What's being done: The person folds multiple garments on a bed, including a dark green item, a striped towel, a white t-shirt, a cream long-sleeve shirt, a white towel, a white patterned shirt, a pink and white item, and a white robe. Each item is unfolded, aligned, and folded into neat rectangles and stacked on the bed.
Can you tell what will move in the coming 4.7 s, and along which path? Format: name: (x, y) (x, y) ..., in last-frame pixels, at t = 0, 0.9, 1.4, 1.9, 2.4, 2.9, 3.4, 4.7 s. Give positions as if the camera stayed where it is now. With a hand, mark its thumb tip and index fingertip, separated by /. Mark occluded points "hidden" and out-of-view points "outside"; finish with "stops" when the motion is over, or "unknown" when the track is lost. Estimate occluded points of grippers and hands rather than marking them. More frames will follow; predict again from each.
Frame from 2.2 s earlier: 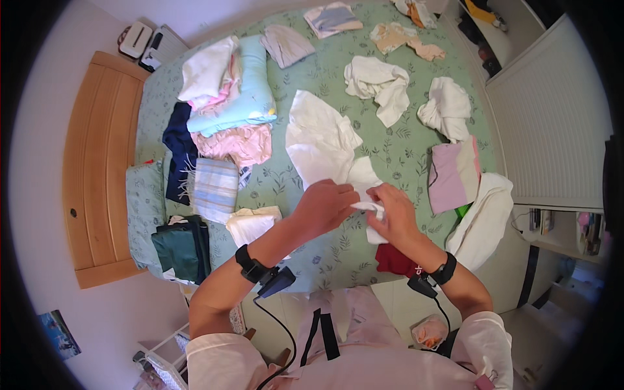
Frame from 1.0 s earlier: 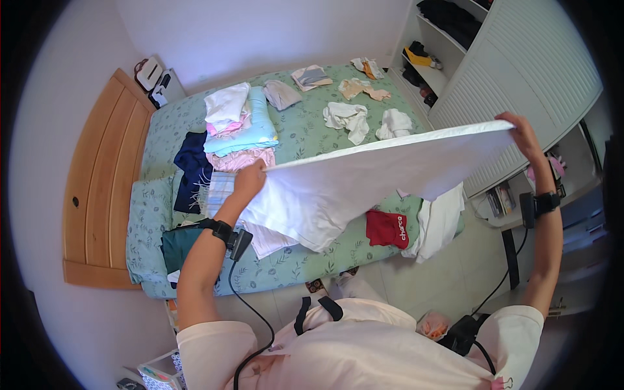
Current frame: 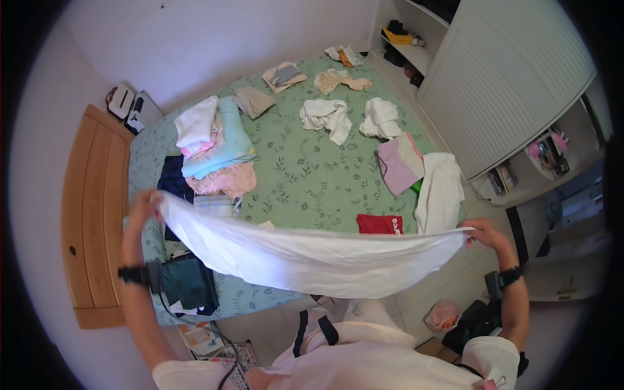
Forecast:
plain white cloth: (312, 261) (313, 208) (324, 209) (323, 206) (308, 200) (309, 203) (309, 186) (334, 208)
left hand: (160, 195)/(161, 196) (316, 271)/(305, 271) (329, 287)/(326, 286) (292, 271)/(293, 267) (279, 248)/(277, 249) (301, 261)/(299, 263) (269, 238)/(272, 238) (320, 255)/(314, 246)
right hand: (465, 231)/(462, 234) (407, 210)/(406, 214) (421, 196)/(416, 191) (401, 161)/(397, 163) (361, 162)/(359, 160) (372, 184)/(374, 186) (368, 153)/(369, 155) (400, 213)/(399, 211)

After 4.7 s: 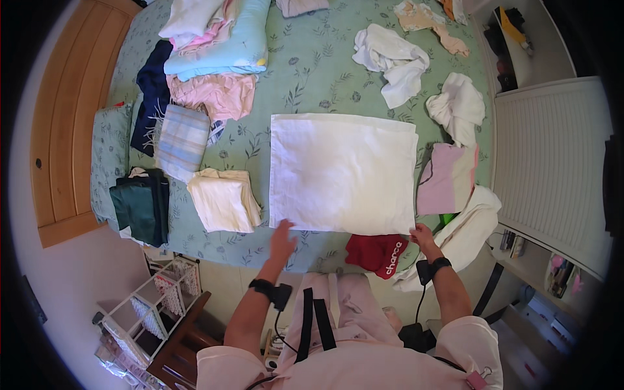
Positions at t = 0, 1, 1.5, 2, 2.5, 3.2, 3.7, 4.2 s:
plain white cloth: (342, 174) (315, 168) (309, 172) (306, 173) (310, 116) (320, 170) stops
white bear-print t-shirt: (393, 61) (393, 61) (393, 61) (393, 61) (393, 61) (393, 61) (391, 57) (371, 98)
left hand: (295, 238)/(292, 225) (283, 215)/(279, 215) (274, 216)/(268, 213) (279, 178)/(263, 175) (260, 164)/(256, 154) (292, 194)/(283, 187) (327, 206)/(328, 177) (319, 202)/(316, 181)
right hand: (410, 231)/(411, 226) (354, 177)/(353, 165) (342, 167)/(336, 149) (337, 162)/(341, 161) (366, 120)/(361, 115) (351, 174)/(355, 163) (387, 96)/(389, 91) (398, 158)/(400, 153)

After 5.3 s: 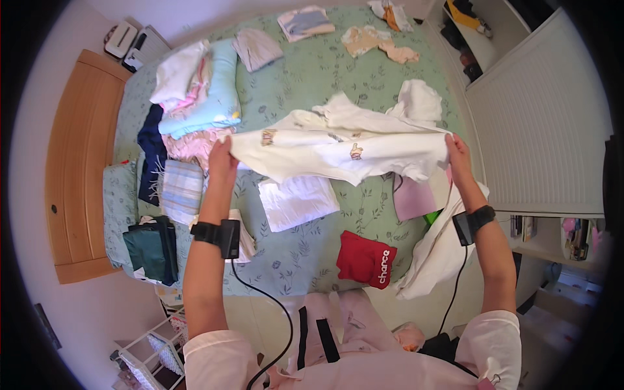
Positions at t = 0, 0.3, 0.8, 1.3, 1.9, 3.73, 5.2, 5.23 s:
white bear-print t-shirt: (339, 146) (338, 167) (161, 379) outside (202, 376) (300, 252) (325, 179) (325, 181)
left hand: (228, 138)/(232, 136) (151, 141)/(160, 132) unknown
right hand: (446, 135)/(440, 136) (483, 133)/(475, 135) unknown

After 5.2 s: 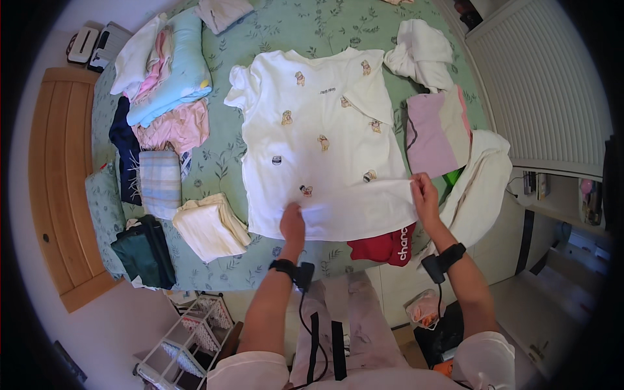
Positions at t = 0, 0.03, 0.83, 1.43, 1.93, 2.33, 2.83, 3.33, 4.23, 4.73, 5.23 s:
white bear-print t-shirt: (322, 141) (322, 143) (327, 123) (259, 17) (511, 306) (541, 239) (473, 211) (482, 198) stops
pink and white striped garment: (437, 131) (437, 131) (437, 131) (437, 131) (437, 131) (437, 131) (437, 131) (437, 130) (443, 182) (387, 130) (376, 136)
left hand: (300, 212)/(297, 208) (294, 208)/(291, 205) (180, 134)/(174, 125) unknown
right hand: (412, 184)/(413, 183) (411, 181)/(413, 180) (500, 67)/(498, 67) unknown

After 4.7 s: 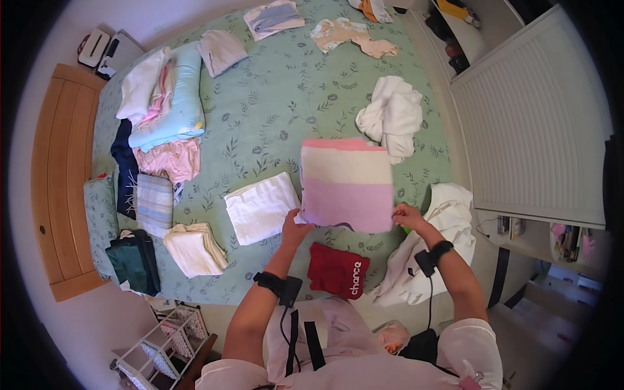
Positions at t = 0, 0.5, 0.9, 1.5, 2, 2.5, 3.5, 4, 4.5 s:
white pants: (391, 116) (391, 116) (390, 113) (386, 108) (353, 157) (369, 158) hidden outside outside
left hand: (314, 224)/(301, 211) (286, 243)/(276, 219) (285, 242)/(277, 223) (292, 241)/(287, 229) (303, 234)/(303, 226) (331, 223)/(321, 200) unknown
right hand: (394, 218)/(393, 212) (390, 167)/(401, 158) (393, 148)/(405, 144) (390, 137)/(400, 130) (327, 268)/(318, 256) (349, 246)/(348, 207) unknown

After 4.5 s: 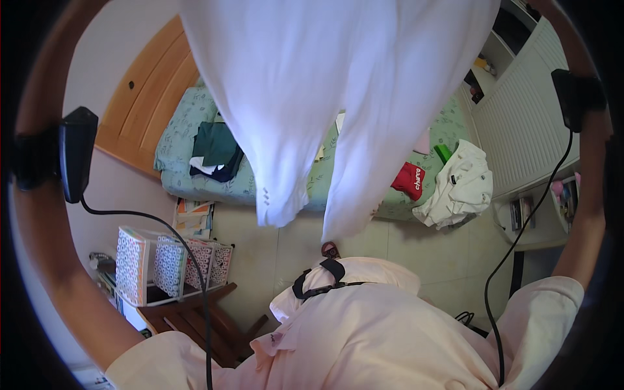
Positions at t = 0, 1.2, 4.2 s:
white pants: (331, 88) (356, 193) (451, 78)
left hand: outside (301, 90)/(298, 82) (337, 113)/(338, 110)
right hand: outside (450, 112)/(450, 107) (558, 40)/(555, 34)

